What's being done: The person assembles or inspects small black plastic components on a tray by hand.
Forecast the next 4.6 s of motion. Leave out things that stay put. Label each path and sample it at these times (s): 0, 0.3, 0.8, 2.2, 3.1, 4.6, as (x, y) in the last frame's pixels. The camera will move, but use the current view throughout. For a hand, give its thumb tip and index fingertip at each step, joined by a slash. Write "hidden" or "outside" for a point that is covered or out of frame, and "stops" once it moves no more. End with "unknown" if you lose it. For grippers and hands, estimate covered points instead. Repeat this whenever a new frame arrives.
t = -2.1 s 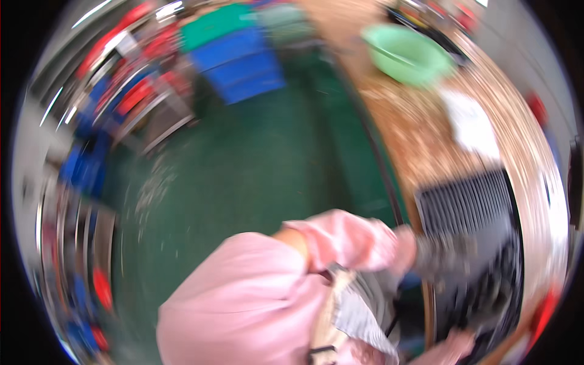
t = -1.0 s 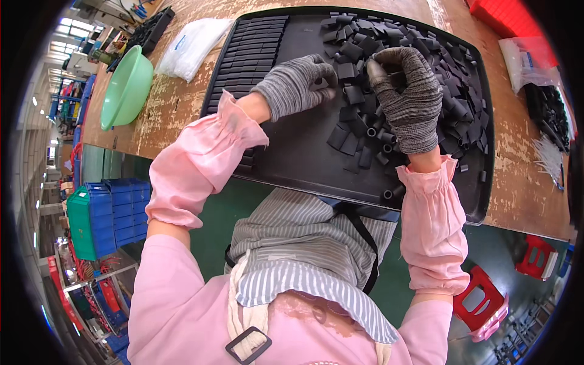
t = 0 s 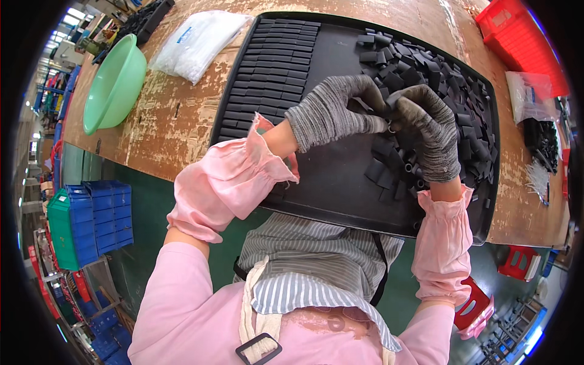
black tubular sleeve: (384, 113) (380, 107) (378, 109) hidden hidden (396, 127)
left hand: (382, 129)/(378, 111) (377, 122)/(377, 100) (380, 123)/(377, 101) (367, 143)/(373, 126) (390, 141)/(388, 118) (390, 141)/(398, 118)
right hand: (405, 103)/(399, 99) (412, 99)/(405, 96) (388, 112)/(386, 105) (398, 143)/(401, 131) (425, 158)/(424, 140) (404, 136)/(404, 126)

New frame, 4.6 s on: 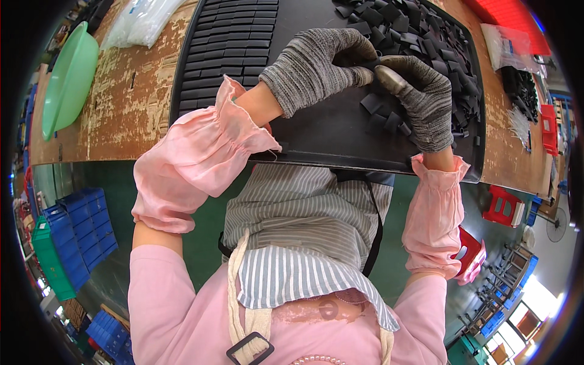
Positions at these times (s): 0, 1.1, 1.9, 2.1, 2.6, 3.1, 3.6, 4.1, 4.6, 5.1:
black tubular sleeve: hidden hidden (378, 79) (379, 79) (368, 63) (302, 85) hidden hidden hidden hidden
small dark hollow cylinder: hidden hidden (417, 91) (399, 80) hidden hidden hidden hidden hidden hidden
black tubular sleeve: hidden hidden hidden hidden hidden hidden hidden hidden (380, 87) (368, 63)
small dark hollow cylinder: hidden hidden hidden hidden hidden hidden hidden hidden (415, 40) (385, 56)
black tubular sleeve: (371, 65) (394, 117) hidden hidden hidden hidden hidden hidden hidden hidden
left hand: (367, 79)/(372, 57) (367, 133)/(394, 101) (365, 87)/(374, 67) (367, 87)/(377, 67) (365, 76)/(372, 54) (297, 93)/(307, 72) (282, 138)/(298, 128) (369, 103)/(371, 78) (365, 99)/(366, 83) (366, 82)/(362, 62)
right hand: (382, 72)/(379, 64) (400, 130)/(388, 107) (422, 101)/(423, 88) (409, 87)/(407, 73) (384, 78)/(382, 68) (398, 135)/(398, 110) (390, 149)/(389, 139) (403, 99)/(404, 86) (428, 48)/(424, 43) (399, 59)/(391, 55)

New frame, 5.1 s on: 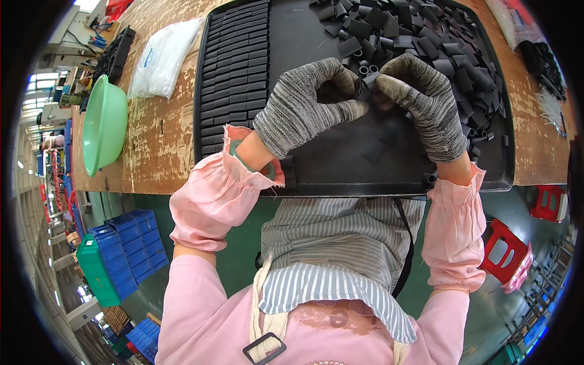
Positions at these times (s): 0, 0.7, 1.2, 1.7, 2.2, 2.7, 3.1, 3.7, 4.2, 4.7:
black tubular sleeve: (358, 91) (355, 92) (349, 87) (293, 148) hidden hidden hidden hidden hidden hidden
small dark hollow cylinder: hidden hidden hidden hidden hidden hidden (387, 88) (375, 63) (377, 72) hidden
left hand: (359, 112)/(352, 91) (360, 113)/(356, 81) (354, 103)/(352, 77) (287, 157)/(293, 138) (305, 147)/(313, 125) (348, 86)/(343, 86) (355, 102)/(358, 88) (349, 81)/(360, 69) (354, 98)/(358, 80) (355, 98)/(355, 75)
right hand: (384, 81)/(378, 76) (387, 82)/(378, 78) (365, 93)/(363, 79) (361, 99)/(368, 84) (375, 89)/(368, 75) (406, 103)/(397, 88) (389, 103)/(383, 83) (385, 69)/(379, 54) (386, 75)/(382, 57) (374, 78)/(372, 66)

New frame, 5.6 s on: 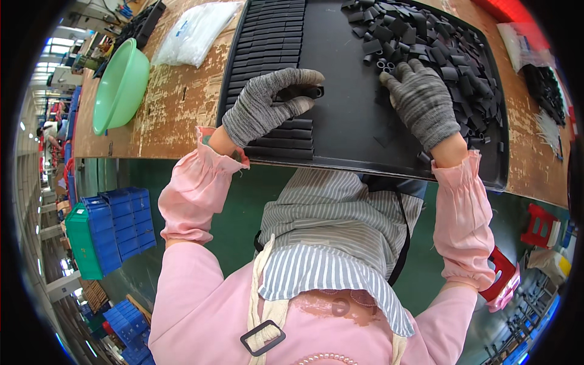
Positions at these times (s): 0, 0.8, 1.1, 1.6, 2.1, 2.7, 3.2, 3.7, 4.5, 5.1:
black tubular sleeve: hidden hidden hidden hidden (366, 58) (391, 71) (388, 59) (380, 57) (320, 95) hidden
small dark hollow cylinder: hidden hidden hidden hidden hidden (415, 50) (398, 53) hidden hidden hidden
left hand: (309, 104)/(318, 84) (327, 100)/(344, 84) (362, 93)/(371, 82) (367, 79)/(371, 72) (357, 66)/(362, 57) (391, 85)/(392, 65) (384, 73)/(386, 56) (378, 69)/(379, 53) (310, 95)/(323, 85) (379, 60)/(374, 60)
right hand: (398, 88)/(391, 75) (391, 69)/(393, 58) (395, 54)/(396, 45) (404, 38)/(405, 34) (408, 43)/(403, 43) (423, 53)/(416, 52) (401, 60)/(399, 55) (390, 64)/(387, 58) (398, 93)/(393, 83) (435, 113)/(433, 98)

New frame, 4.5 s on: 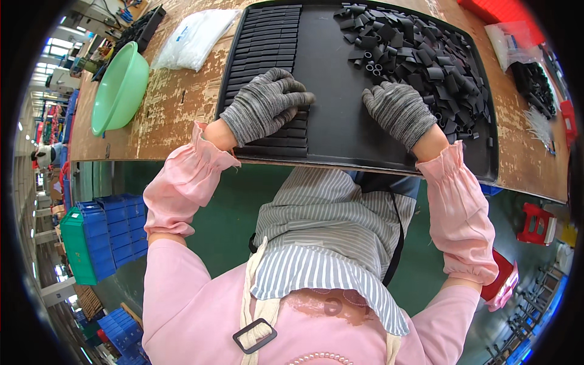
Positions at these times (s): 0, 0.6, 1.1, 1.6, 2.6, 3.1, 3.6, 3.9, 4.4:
left hand: (295, 107)/(306, 98) (356, 72)/(353, 72) (360, 110)/(357, 94) (351, 90)/(352, 79) (350, 138)/(353, 125) (384, 111)/(377, 97) (387, 115)/(380, 94) (378, 108)/(381, 86) (365, 102)/(365, 81)
right hand: (378, 102)/(374, 94) (412, 118)/(409, 104) (393, 118)/(394, 108) (396, 67)/(393, 65) (383, 71)/(382, 62) (409, 88)/(401, 82) (415, 85)/(407, 70) (400, 91)/(391, 75) (379, 84)/(380, 77)

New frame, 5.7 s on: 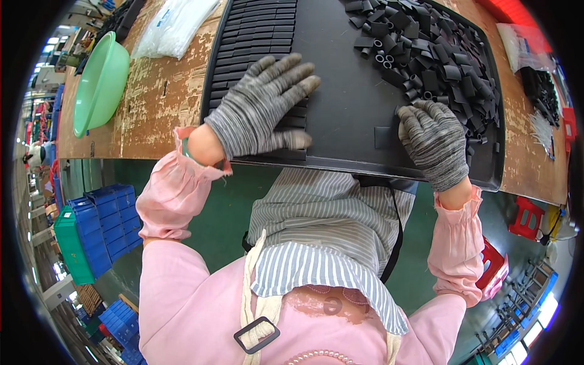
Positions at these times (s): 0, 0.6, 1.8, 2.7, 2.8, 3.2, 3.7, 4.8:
black tubular sleeve: hidden (392, 58) hidden hidden hidden hidden (311, 90) hidden
left hand: (303, 127)/(312, 80) (383, 67)/(382, 62) (404, 104)/(395, 79) (394, 90)/(388, 72) (393, 92)/(387, 73) (354, 64)/(359, 49) (305, 90)/(310, 77) (379, 105)/(383, 93)
right hand: (410, 121)/(406, 109) (413, 79)/(415, 63) (425, 69)/(416, 69) (408, 75)/(403, 71) (406, 78)/(402, 75) (394, 81)/(389, 63) (396, 156)/(393, 136) (395, 107)/(406, 82)

